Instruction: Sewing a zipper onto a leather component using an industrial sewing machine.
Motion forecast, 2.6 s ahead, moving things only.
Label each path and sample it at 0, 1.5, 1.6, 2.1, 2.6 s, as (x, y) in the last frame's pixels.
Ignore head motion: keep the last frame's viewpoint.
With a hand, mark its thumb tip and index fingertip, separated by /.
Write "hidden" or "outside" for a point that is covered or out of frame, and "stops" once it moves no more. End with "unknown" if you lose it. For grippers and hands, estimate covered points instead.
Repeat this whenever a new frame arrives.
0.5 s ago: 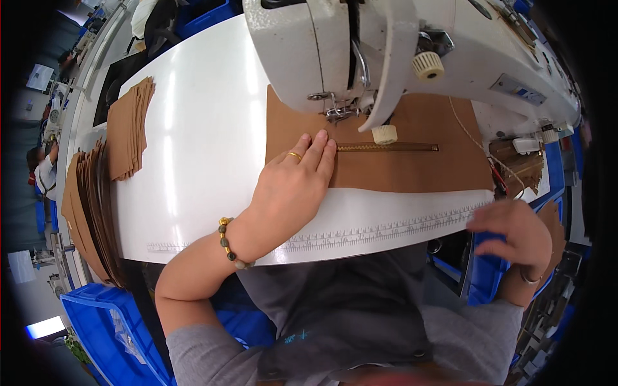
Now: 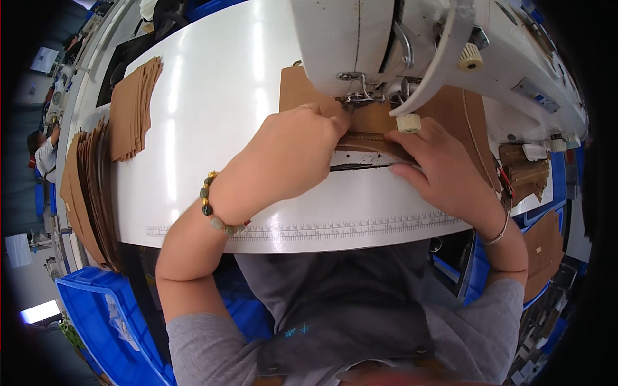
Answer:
brown leather panel with zipper: (380, 127) (361, 117) stops
left hand: (318, 142)/(337, 124) (330, 94)/(333, 70) (330, 93)/(332, 71) (305, 119)/(306, 96) (347, 151)/(349, 123)
right hand: (400, 172)/(398, 139) (373, 147)/(367, 135) (371, 151)/(368, 136) (367, 205)/(355, 137) (383, 184)/(366, 117)

